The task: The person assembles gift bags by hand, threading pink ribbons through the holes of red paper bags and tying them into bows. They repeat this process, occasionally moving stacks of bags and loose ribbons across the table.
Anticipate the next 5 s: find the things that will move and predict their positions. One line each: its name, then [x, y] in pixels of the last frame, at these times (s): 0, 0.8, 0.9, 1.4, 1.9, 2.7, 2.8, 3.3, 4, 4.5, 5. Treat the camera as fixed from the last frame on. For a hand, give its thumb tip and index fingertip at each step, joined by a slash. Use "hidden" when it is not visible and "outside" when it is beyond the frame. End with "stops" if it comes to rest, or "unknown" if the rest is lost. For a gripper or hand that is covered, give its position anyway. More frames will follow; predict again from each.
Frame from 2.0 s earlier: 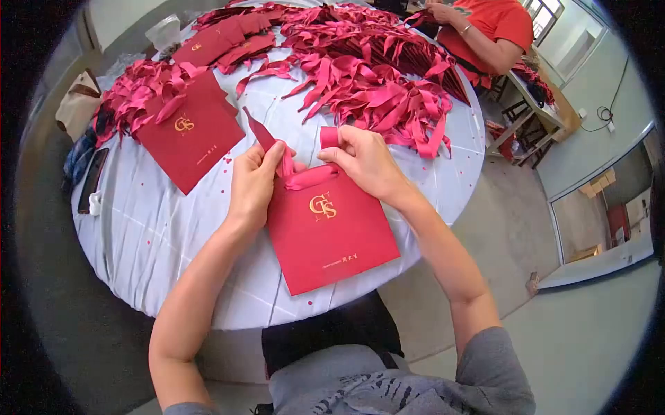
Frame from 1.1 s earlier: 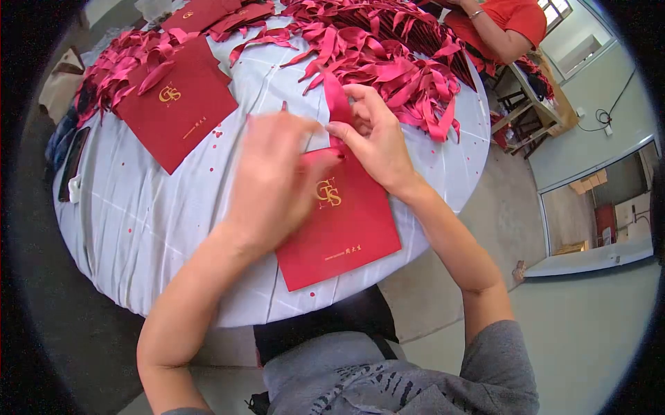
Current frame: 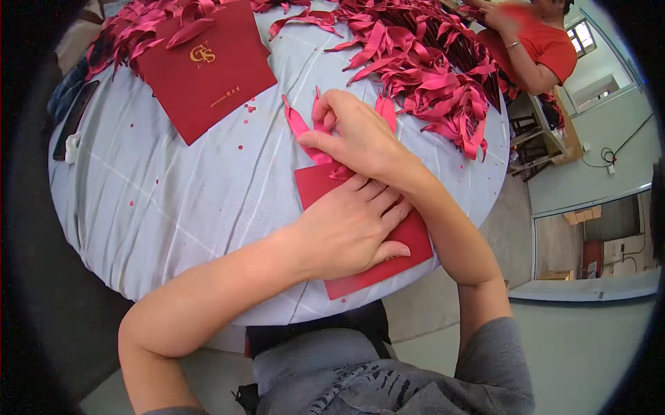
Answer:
red gift bag with pink ribbon handles: [362, 226] [361, 221] [363, 221] [378, 216] [247, 41] [220, 87] stops
left hand: [405, 251]/[404, 199] [408, 257]/[408, 199] [409, 253]/[413, 195] [407, 247]/[416, 223] [406, 222]/[406, 214] [375, 195]/[363, 182] [371, 192]/[359, 181] [351, 177]/[349, 169] [366, 167]/[351, 155] stops
right hand: [307, 135]/[323, 130] [311, 122]/[319, 116] [332, 99]/[340, 87] [402, 140]/[405, 149] outside outside outside outside outside outside outside

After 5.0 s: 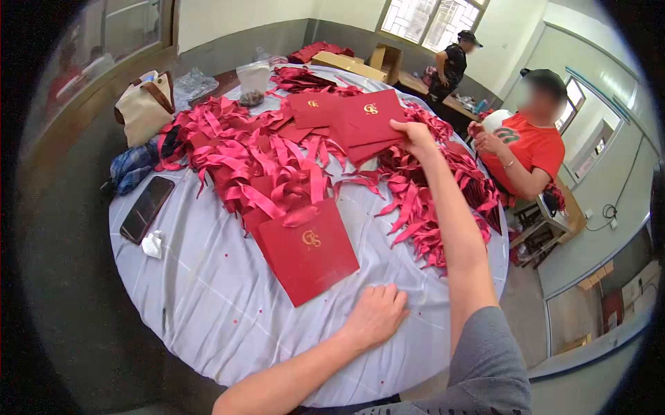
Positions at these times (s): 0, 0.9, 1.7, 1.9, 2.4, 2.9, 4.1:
stack of flat red paper bags: [370, 121] [418, 232] [412, 222] [418, 216] [403, 200] [382, 219] [382, 219]
stack of flat red paper bags: [312, 109] [312, 109] [312, 109] [312, 109] [312, 109] [312, 109] [335, 102]
left hand: [405, 313]/[396, 304] [406, 312]/[399, 303] [403, 314]/[397, 303] [404, 313]/[398, 303] [405, 315]/[398, 305] [404, 327]/[396, 314] [388, 318]/[390, 311]
right hand: [389, 121]/[389, 123] [442, 236]/[429, 234] [432, 223]/[443, 217] [429, 225]/[444, 208] [433, 197]/[438, 187] [387, 168]/[387, 168] [350, 95]/[349, 93]

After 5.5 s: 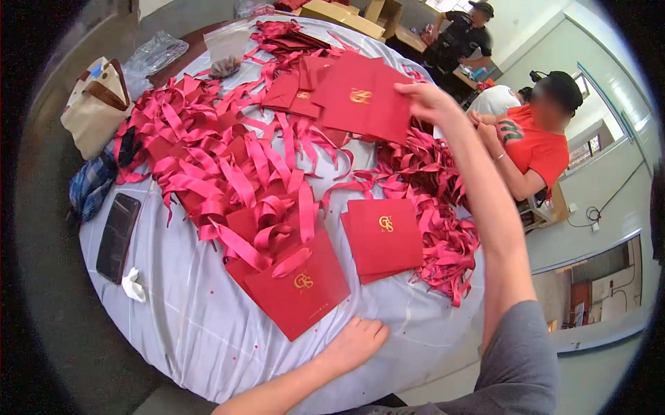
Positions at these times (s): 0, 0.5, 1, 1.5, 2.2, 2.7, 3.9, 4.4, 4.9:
stack of flat red paper bags: [364, 100] [409, 226] [387, 249] [397, 257] stops
stack of flat red paper bags: [291, 95] [291, 95] [291, 95] [291, 95] [288, 94] [328, 104] [429, 251] [473, 276] [408, 281]
pink satin ribbon: hidden hidden hidden hidden hidden hidden [379, 243] [387, 273] outside
left hand: [375, 342]/[378, 336] [379, 343]/[379, 334] [375, 341]/[378, 335] [375, 339]/[377, 334] [375, 337]/[377, 330] [372, 337]/[374, 330] [388, 331]/[377, 301] [371, 322]/[375, 323] outside
right hand: [394, 82]/[387, 82] [419, 200]/[405, 187] [419, 274]/[408, 269] [397, 170]/[395, 164] [294, 101]/[329, 96] [331, 109]/[342, 105] [456, 255]/[453, 220] [495, 281]/[504, 243] [421, 285]/[416, 244]

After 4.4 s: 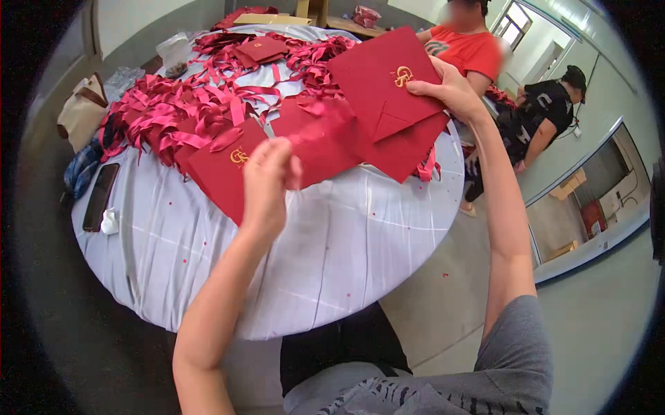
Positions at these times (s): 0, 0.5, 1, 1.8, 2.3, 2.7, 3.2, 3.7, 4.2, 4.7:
stack of flat red paper bags: [391, 96] [341, 140] stops
pink satin ribbon: [312, 130] [109, 218] [325, 214] [370, 245] [378, 243] [381, 242] [379, 241] [372, 242] [371, 240] [367, 237]
red paper bag with gold logo: hidden hidden hidden [358, 159] [335, 164] [378, 182] [405, 222] [399, 222] [424, 221] [409, 217]
left hand: [286, 140]/[293, 146] [83, 241]/[104, 242] [350, 220]/[355, 224] [370, 193]/[365, 190] [304, 141]/[310, 121] [329, 169]/[343, 153] [355, 231]/[363, 220] [349, 228]/[356, 222] [385, 214]/[392, 207] [360, 218]/[377, 200]
right hand: [409, 85]/[405, 63] [350, 131]/[331, 101] [381, 197]/[333, 193] [403, 222]/[394, 226] [427, 205]/[419, 208] [423, 210]/[417, 214] [424, 209]/[418, 213] [422, 210]/[411, 206] stops

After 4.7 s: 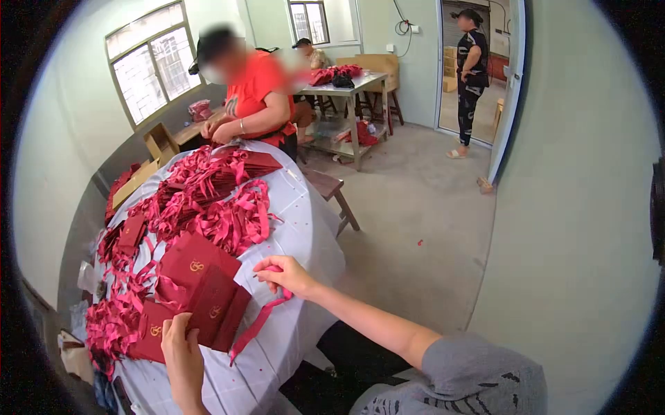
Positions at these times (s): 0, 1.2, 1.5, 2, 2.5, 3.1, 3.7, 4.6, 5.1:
pink satin ribbon: [262, 314] [244, 345] [245, 344] [244, 347] [237, 349] [234, 344] [239, 333] [250, 321] [236, 323]
red paper bag with gold logo: [216, 309] [213, 325] [213, 325] [213, 327] [213, 327] [207, 328] [197, 313] [219, 302] [211, 311]
left hand: [191, 334]/[188, 318] [196, 323]/[190, 301] [197, 325]/[191, 302] [197, 324]/[194, 305] [197, 321]/[192, 305] [191, 321]/[185, 305] [191, 316]/[180, 303] [207, 314]/[196, 308] [206, 319]/[198, 307]
right hand: [260, 274]/[256, 273] [198, 309]/[196, 305] [202, 304]/[199, 300] [201, 310]/[200, 306] [201, 316]/[198, 314] [192, 312]/[181, 296] [206, 310]/[202, 300] [188, 286]/[191, 283] [147, 271]/[153, 273]

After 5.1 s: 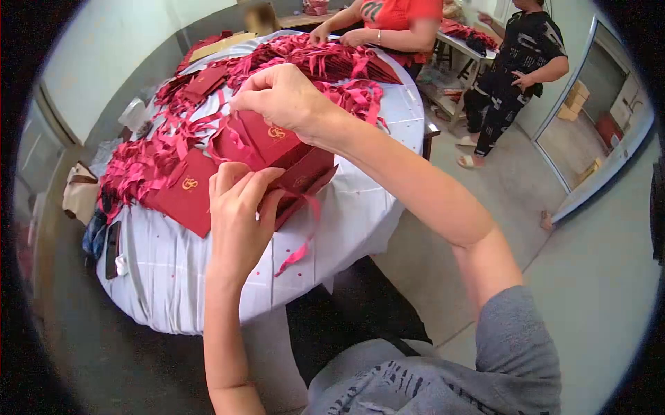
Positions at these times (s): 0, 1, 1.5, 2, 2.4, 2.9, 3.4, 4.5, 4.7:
pink satin ribbon: [313, 213] [300, 197] [340, 195] [341, 161] [357, 158] [332, 196] [305, 191] [315, 167] [329, 210]
red paper bag with gold logo: [296, 185] [290, 169] [290, 181] [291, 182] [299, 176] [304, 173] [299, 189] [308, 192] [317, 182]
left hand: [278, 193]/[278, 173] [269, 186]/[265, 173] [264, 187]/[262, 171] [256, 182]/[261, 167] [282, 169]/[271, 173] [290, 150]/[289, 140] [294, 156]/[297, 148] [300, 165]/[302, 151] [306, 166]/[311, 152]
right hand: [229, 104]/[235, 110] [292, 201]/[291, 177] [346, 182]/[314, 175] [407, 147]/[386, 143] [426, 131]/[408, 127] [334, 162]/[329, 165] [321, 173]/[323, 177] [320, 167]/[324, 173] [319, 162]/[323, 167]

